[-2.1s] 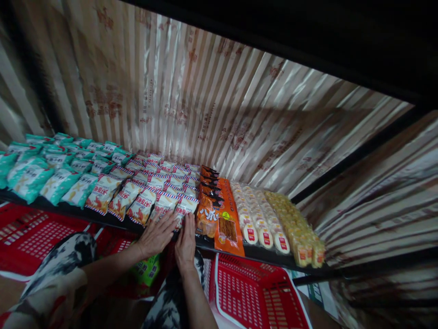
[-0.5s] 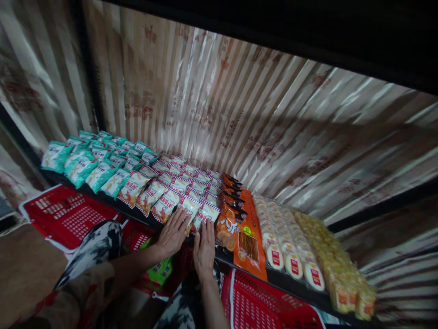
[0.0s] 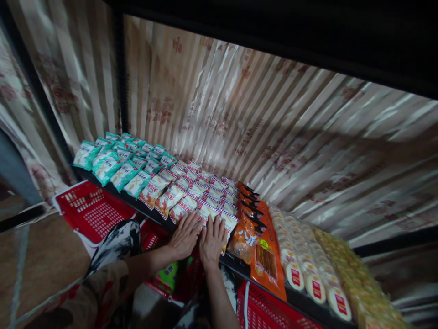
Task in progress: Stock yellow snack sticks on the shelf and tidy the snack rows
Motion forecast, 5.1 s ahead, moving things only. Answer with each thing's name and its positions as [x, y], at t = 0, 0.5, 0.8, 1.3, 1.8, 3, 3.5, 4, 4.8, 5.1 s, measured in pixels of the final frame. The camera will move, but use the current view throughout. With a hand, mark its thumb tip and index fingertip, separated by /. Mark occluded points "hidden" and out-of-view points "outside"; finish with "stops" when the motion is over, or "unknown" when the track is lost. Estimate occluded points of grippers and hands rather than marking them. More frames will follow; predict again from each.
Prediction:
red and white snack bag with striped edges: [169, 200] [169, 200] [169, 200] [169, 197] [168, 199] [169, 191] [168, 191] [167, 189] [167, 191] [171, 191]
red and white snack bag with striped edges: [204, 218] [199, 217] [194, 216] [190, 202] stops
left hand: [194, 235]/[203, 221] [181, 227]/[188, 214] [178, 225]/[185, 211] [165, 213]/[166, 198] [152, 213]/[153, 200] [168, 208]/[168, 190] [167, 202]/[167, 188] stops
right hand: [205, 229]/[210, 217] [204, 226]/[208, 214] [202, 224]/[206, 211] [184, 190]/[183, 188] [179, 188]/[179, 186] [180, 185]/[178, 186] [179, 185]/[177, 186] [178, 183]/[176, 185] [177, 187]/[175, 188] [184, 185]/[182, 184]

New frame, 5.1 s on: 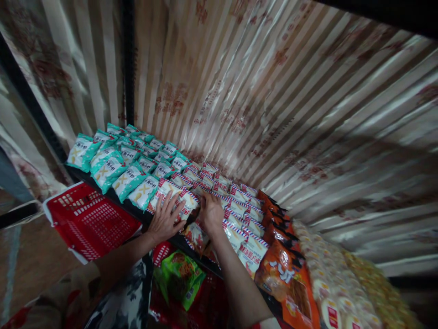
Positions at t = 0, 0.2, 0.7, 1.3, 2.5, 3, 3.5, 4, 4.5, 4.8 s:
red and white snack bag with striped edges: [197, 235] [197, 235] [197, 235] [197, 235] [197, 235] [202, 225] [203, 223] [204, 219] stops
right hand: [204, 199]/[200, 196] [205, 192]/[201, 188] [202, 188]/[199, 184] [202, 186]/[200, 185] [212, 202]/[211, 195] [196, 244]/[196, 229] [201, 242]/[198, 224] [202, 238]/[199, 222] [199, 236]/[197, 220] [195, 236]/[193, 219]

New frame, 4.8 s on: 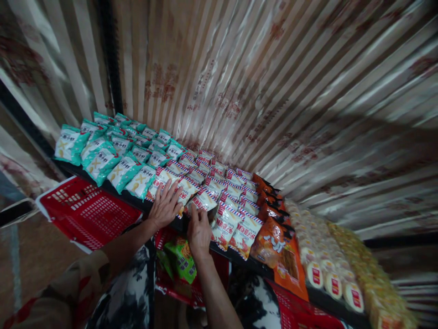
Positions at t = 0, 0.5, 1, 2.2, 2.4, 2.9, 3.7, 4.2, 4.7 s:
left hand: [182, 204]/[183, 188] [184, 206]/[185, 190] [187, 211]/[190, 195] [194, 215]/[196, 197] stops
right hand: [195, 220]/[192, 204] [208, 205]/[208, 197] [202, 188]/[202, 183] [195, 182]/[195, 180] [203, 173]/[202, 173] [206, 167]/[207, 171] [204, 167]/[203, 175] [213, 160]/[212, 167] [203, 160]/[200, 159]

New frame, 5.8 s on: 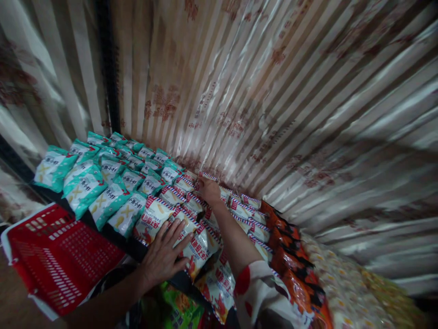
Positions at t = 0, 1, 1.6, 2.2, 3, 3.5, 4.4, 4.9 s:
left hand: [188, 260]/[193, 235] [189, 260]/[193, 235] [189, 260]/[194, 235] [189, 260]/[193, 236] [189, 260]/[193, 236] [189, 261]/[192, 235] [187, 260]/[193, 239] [189, 268]/[205, 263]
right hand: [201, 182]/[199, 182] [208, 189]/[207, 190] [212, 189]/[209, 186] [217, 199]/[214, 197] [216, 196]/[215, 195] [218, 216]/[214, 214] [215, 212]/[214, 212] [214, 212]/[213, 211]

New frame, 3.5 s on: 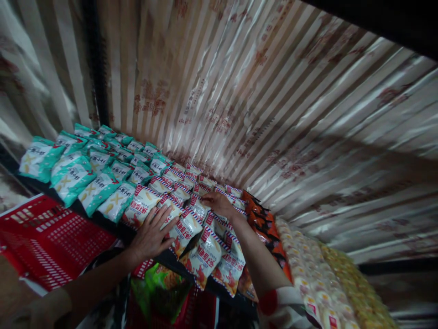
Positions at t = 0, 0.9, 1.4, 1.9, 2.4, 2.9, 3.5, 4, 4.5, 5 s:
red and white snack bag with striped edges: [204, 256] [204, 256] [204, 256] [204, 256] [204, 256] [204, 253] [205, 248] [202, 243] stops
left hand: [175, 240]/[178, 218] [174, 239]/[179, 222] [175, 245]/[189, 240] [182, 248]/[192, 236] [182, 246]/[191, 231] [181, 246]/[190, 230] [180, 245]/[189, 231] [180, 246]/[190, 231] [194, 267]/[205, 253] [191, 263]/[205, 253]
right hand: [203, 202]/[200, 201] [200, 199]/[199, 199] [200, 199]/[199, 198] [199, 199]/[198, 199] [210, 208]/[210, 198] [204, 276]/[218, 261] [199, 265]/[214, 249] [196, 260]/[209, 244] [199, 264]/[209, 245] [226, 227]/[222, 219]

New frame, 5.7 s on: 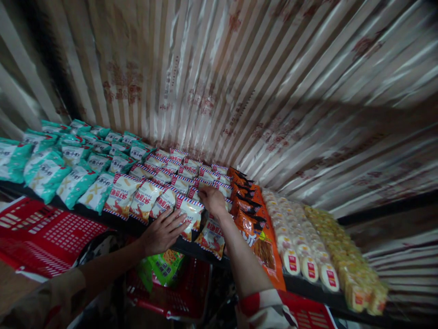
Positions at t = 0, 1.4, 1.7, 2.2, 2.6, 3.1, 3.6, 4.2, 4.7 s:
left hand: [179, 236]/[189, 225] [185, 240]/[195, 228] [184, 240]/[195, 228] [185, 239]/[194, 227] stops
right hand: [201, 193]/[199, 193] [208, 184]/[206, 182] [207, 184]/[205, 182] [204, 181]/[204, 181] [213, 174]/[211, 174] [211, 174]/[211, 174] [208, 172]/[207, 171] [212, 167]/[211, 169] [206, 166]/[206, 170]

